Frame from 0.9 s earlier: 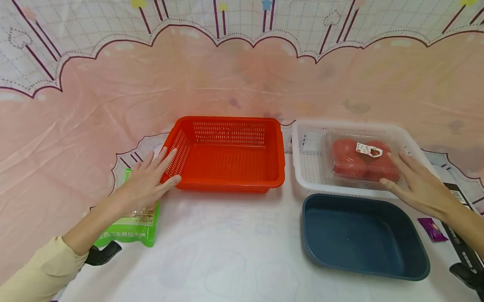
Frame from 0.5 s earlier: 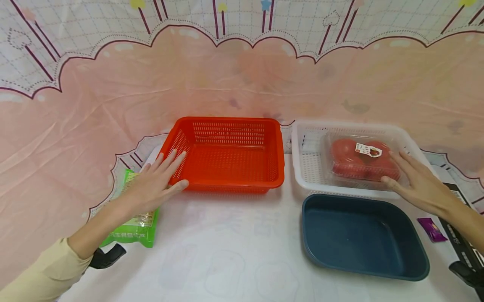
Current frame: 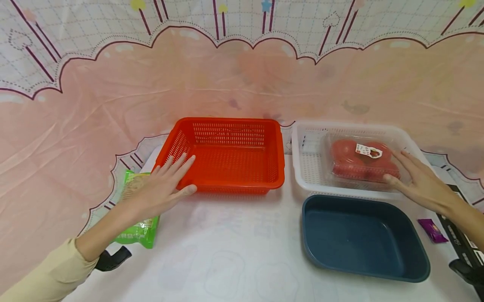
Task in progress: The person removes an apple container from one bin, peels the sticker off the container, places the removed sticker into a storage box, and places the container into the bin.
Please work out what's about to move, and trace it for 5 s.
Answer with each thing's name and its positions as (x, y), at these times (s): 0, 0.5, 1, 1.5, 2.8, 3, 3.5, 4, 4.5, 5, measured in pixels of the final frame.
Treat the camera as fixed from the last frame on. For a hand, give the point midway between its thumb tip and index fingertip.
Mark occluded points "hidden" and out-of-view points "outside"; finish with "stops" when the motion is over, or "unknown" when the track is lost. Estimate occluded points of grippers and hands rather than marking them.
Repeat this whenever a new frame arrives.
right hand: (382, 162) (384, 158) (385, 153) (385, 144) (382, 136) (380, 135) (377, 134) (373, 137) (370, 145) (373, 146)

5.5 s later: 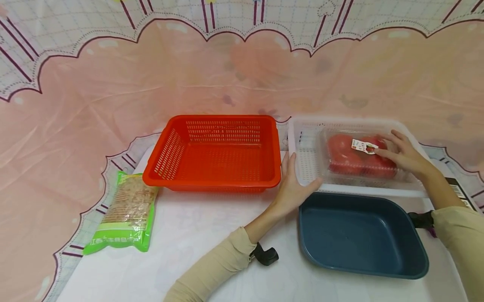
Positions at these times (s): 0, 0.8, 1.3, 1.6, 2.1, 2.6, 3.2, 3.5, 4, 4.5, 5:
white fruit label sticker: (363, 147) (363, 147) (359, 146) (358, 146) (358, 145) (359, 145) (359, 145) (361, 142) (354, 141) (356, 146) (355, 148)

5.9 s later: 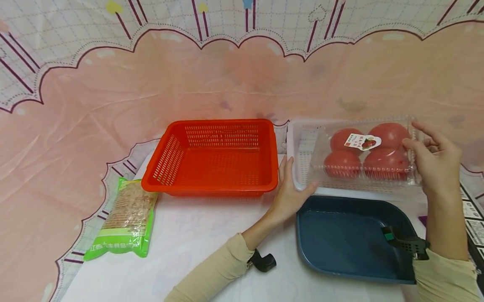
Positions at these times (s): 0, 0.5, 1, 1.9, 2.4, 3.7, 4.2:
clear plastic container of red fruit: (365, 153) (365, 154) (364, 152) (364, 151) (363, 150) (342, 152) (328, 149)
white fruit label sticker: (362, 142) (363, 142) (363, 141) (365, 138) (364, 138) (343, 140) (331, 137)
left hand: (299, 168) (299, 168) (298, 168) (299, 165) (306, 165) (284, 142) (270, 136)
right hand: (403, 129) (405, 129) (407, 128) (409, 129) (408, 129) (384, 130) (373, 132)

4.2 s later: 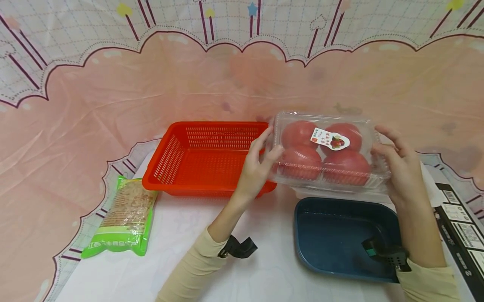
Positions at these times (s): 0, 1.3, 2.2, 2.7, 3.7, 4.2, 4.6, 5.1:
clear plastic container of red fruit: (327, 151) (295, 170) (259, 193) (243, 207) (223, 232) (216, 237) (213, 238) (211, 240)
white fruit label sticker: (330, 139) (300, 160) (264, 182) (248, 196) (226, 218) (220, 225) (217, 226) (213, 229)
left hand: (272, 137) (253, 150) (218, 175) (204, 191) (188, 217) (186, 222) stops
right hand: (370, 135) (328, 159) (291, 184) (277, 197) (255, 218) (245, 224) (241, 226) (237, 230)

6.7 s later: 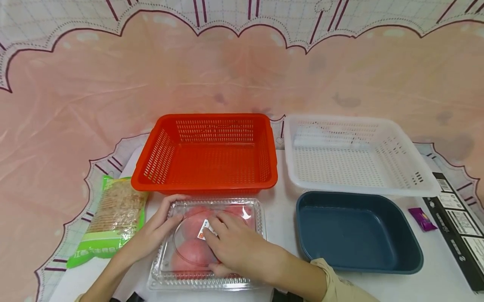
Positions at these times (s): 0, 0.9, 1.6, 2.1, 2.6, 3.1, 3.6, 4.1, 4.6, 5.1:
right hand: (203, 246) (200, 230) (200, 230) (205, 234) (203, 220) (199, 222) (196, 224) (205, 226) stops

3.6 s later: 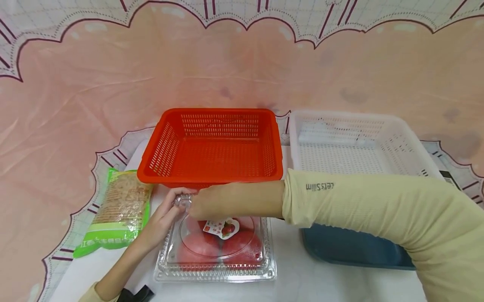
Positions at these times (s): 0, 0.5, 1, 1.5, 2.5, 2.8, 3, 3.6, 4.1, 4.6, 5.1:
right hand: (202, 218) (210, 220) (207, 218) (208, 220) (211, 221) (210, 221) (210, 221) (209, 218) (210, 218) (209, 224) (210, 224)

